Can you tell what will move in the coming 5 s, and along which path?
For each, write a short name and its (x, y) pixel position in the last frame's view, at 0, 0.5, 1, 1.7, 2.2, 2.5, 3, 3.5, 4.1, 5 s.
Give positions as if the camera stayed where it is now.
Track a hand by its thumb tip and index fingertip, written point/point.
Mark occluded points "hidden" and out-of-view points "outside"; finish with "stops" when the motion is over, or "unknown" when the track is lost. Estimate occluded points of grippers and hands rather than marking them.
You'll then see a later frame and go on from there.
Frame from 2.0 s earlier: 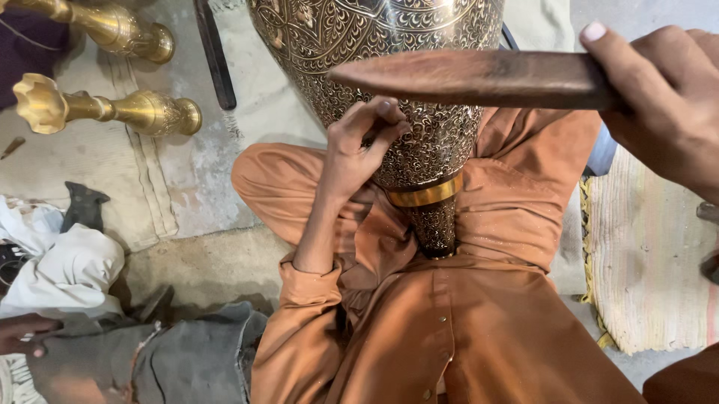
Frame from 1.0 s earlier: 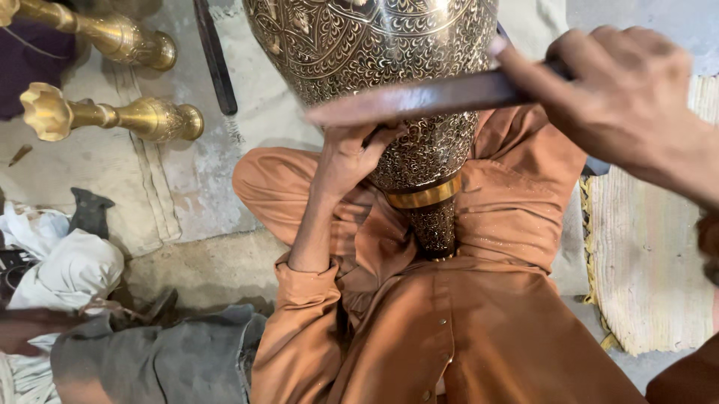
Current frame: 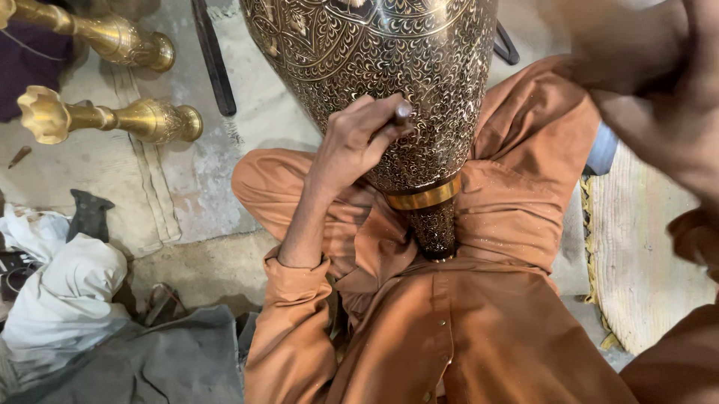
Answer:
large engraved black and gold vase: (391, 70) (391, 70) (391, 70) (385, 74) (387, 71) (394, 62) (404, 56) (401, 67) stops
pointed wooden mallet stick: (612, 39) (512, 41) (571, 26) (559, 76) (524, 77) (517, 70) (515, 67) (540, 85) (602, 73) (516, 136)
small orange-handled chisel: (402, 113) (402, 112) (293, 113) (306, 156) (302, 145) (300, 138) (295, 125) (316, 158) (390, 149) (410, 165)
left hand: (399, 123)/(403, 111) (399, 126)/(402, 109) (322, 116)/(303, 103) (294, 150)/(294, 138) (293, 124)/(303, 108) (293, 96)/(296, 83) (306, 124)/(299, 106) (331, 160)/(322, 151) (401, 156)/(381, 134) (409, 161)/(413, 154)
right hand: (578, 82)/(592, 57) (537, 107)/(539, 42) (559, 91)/(595, 47) (506, 144)/(519, 121) (480, 146)/(490, 111) (476, 134)/(485, 100) (477, 134)/(486, 98) (505, 145)/(519, 126) (591, 149)/(621, 100) (631, 154)/(618, 120)

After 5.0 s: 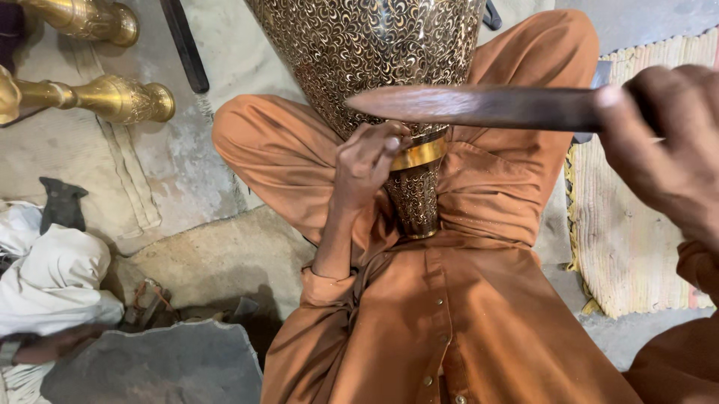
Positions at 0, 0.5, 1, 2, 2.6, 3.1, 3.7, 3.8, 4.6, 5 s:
pointed wooden mallet stick: (500, 108) (455, 130) (480, 116) (463, 117) (450, 123) (444, 140) (442, 127) (437, 131) (490, 99) (495, 99)
small orange-handled chisel: (395, 143) hidden hidden hidden hidden hidden hidden hidden (378, 127) (387, 125)
left hand: (394, 139)/(397, 131) (389, 147)/(394, 138) (392, 144)/(392, 129) (392, 141)/(401, 131) (391, 147)/(391, 138) (402, 152)/(400, 142) (396, 146)/(396, 139) (395, 145)/(391, 151) (380, 141)/(380, 140) (402, 131)/(397, 125)
right hand: (614, 123)/(601, 86) (567, 118)/(526, 101) (553, 123)/(584, 71) (554, 113)/(513, 100) (552, 107)/(528, 68) (535, 126)/(507, 105) (548, 113)/(510, 84) (549, 112)/(531, 80) (613, 98)/(585, 63) (615, 100)/(581, 67)

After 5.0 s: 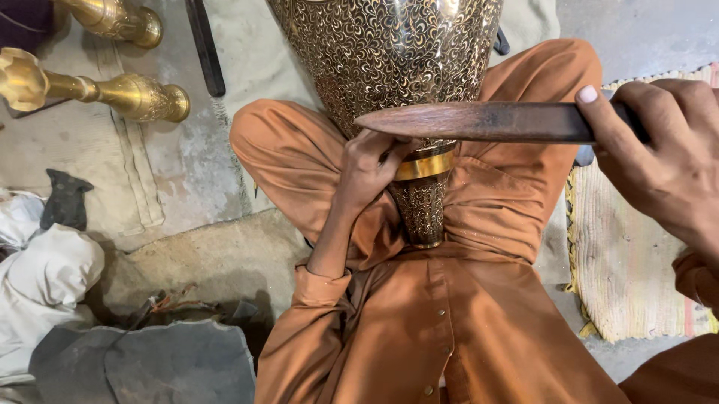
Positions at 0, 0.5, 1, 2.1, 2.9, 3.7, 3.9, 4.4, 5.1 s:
pointed wooden mallet stick: (500, 121) (486, 116) (558, 90) (466, 130) (467, 134) (481, 108) (527, 80) (471, 122) (459, 133)
small orange-handled chisel: (394, 140) (406, 139) (406, 139) hidden hidden (408, 140) (408, 143) hidden hidden
right hand: (614, 129)/(583, 95) (599, 130)/(579, 106) (564, 133)/(580, 79) (563, 135)/(547, 100) (566, 136)/(549, 105) (576, 128)/(541, 106) (546, 134)/(550, 101) (556, 138)/(565, 85) (563, 129)/(546, 104)

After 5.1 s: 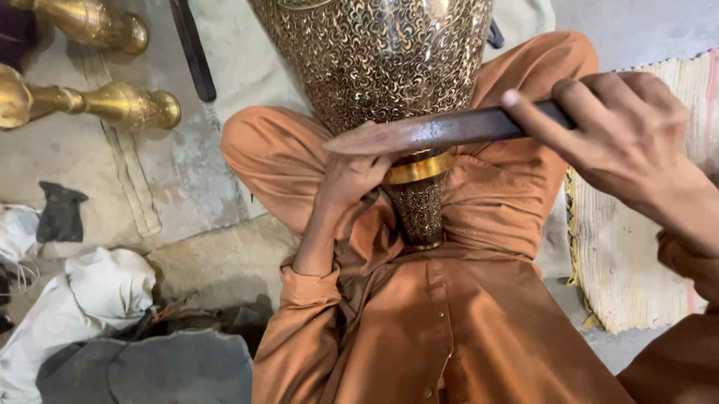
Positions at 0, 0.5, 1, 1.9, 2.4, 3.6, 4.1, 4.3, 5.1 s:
pointed wooden mallet stick: (455, 128) (454, 133) (482, 109) (473, 112) (478, 109) (496, 80) (414, 62) (416, 107) (426, 99)
small orange-handled chisel: hidden hidden (398, 141) (396, 138) (380, 137) (384, 125) (385, 124) hidden hidden
left hand: (392, 151)/(400, 131) (395, 153)/(398, 137) (394, 150)/(394, 133) (401, 146)/(401, 137) (388, 140)/(384, 141) (395, 133)/(385, 112) (392, 134)/(387, 120) (392, 134)/(391, 128) (391, 131)/(386, 125)
right hand: (561, 120)/(543, 96) (548, 124)/(524, 98) (554, 122)/(555, 91) (565, 117)/(531, 85) (565, 113)/(541, 82) (591, 92)/(568, 62) (559, 76)/(518, 42) (527, 88)/(496, 45) (513, 85)/(468, 53)

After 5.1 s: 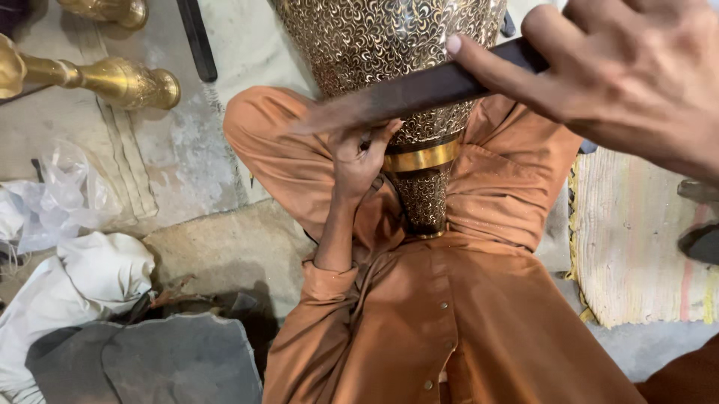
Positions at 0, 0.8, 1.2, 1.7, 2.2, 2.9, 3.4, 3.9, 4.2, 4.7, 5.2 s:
pointed wooden mallet stick: (433, 86) (481, 39) (419, 48) (411, 70) (432, 81) (453, 35) (415, 90) (432, 98) (460, 90) (512, 30) (449, 105)
right hand: (522, 75)/(479, 39) (599, 43)/(561, 13) (563, 48)/(517, 24) (540, 60)/(497, 37) (530, 64)/(489, 28) (536, 65)/(507, 35) (517, 86)/(506, 43) (527, 104)/(512, 38) (552, 86)/(533, 40) (558, 72)/(562, 13) (567, 97)/(523, 60)

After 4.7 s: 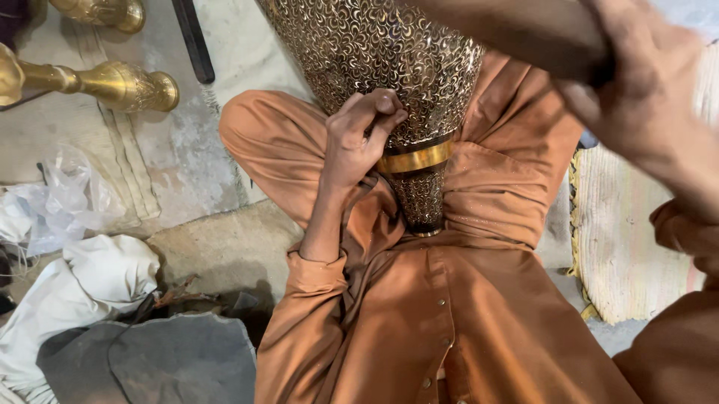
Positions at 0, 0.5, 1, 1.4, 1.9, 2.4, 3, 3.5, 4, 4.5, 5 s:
pointed wooden mallet stick: (511, 25) (448, 102) (492, 64) (471, 77) (471, 109) (441, 117) (440, 117) (544, 85) (587, 83) (443, 114) (425, 123)
small orange-handled chisel: (389, 107) (384, 118) (379, 128) (379, 127) (384, 131) hidden hidden (384, 127) (386, 125) hidden hidden
left hand: (401, 114)/(389, 105) (389, 124)/(391, 110) (393, 131)/(384, 124) (392, 128)/(380, 118) (384, 135)/(386, 126) (379, 134)/(382, 126) (381, 138)/(389, 128) (377, 138)/(384, 129) (379, 138)/(380, 124) (380, 137)/(387, 126) (382, 136)/(391, 120)
right hand: (559, 66)/(561, 6) (568, 92)/(522, 55) (561, 99)/(575, 81) (544, 105)/(554, 79) (525, 117)/(540, 92) (519, 117)/(523, 65) (515, 109)/(533, 83) (515, 116)/(524, 99) (516, 106)/(548, 70) (507, 119)/(517, 86) (506, 126)/(515, 100)

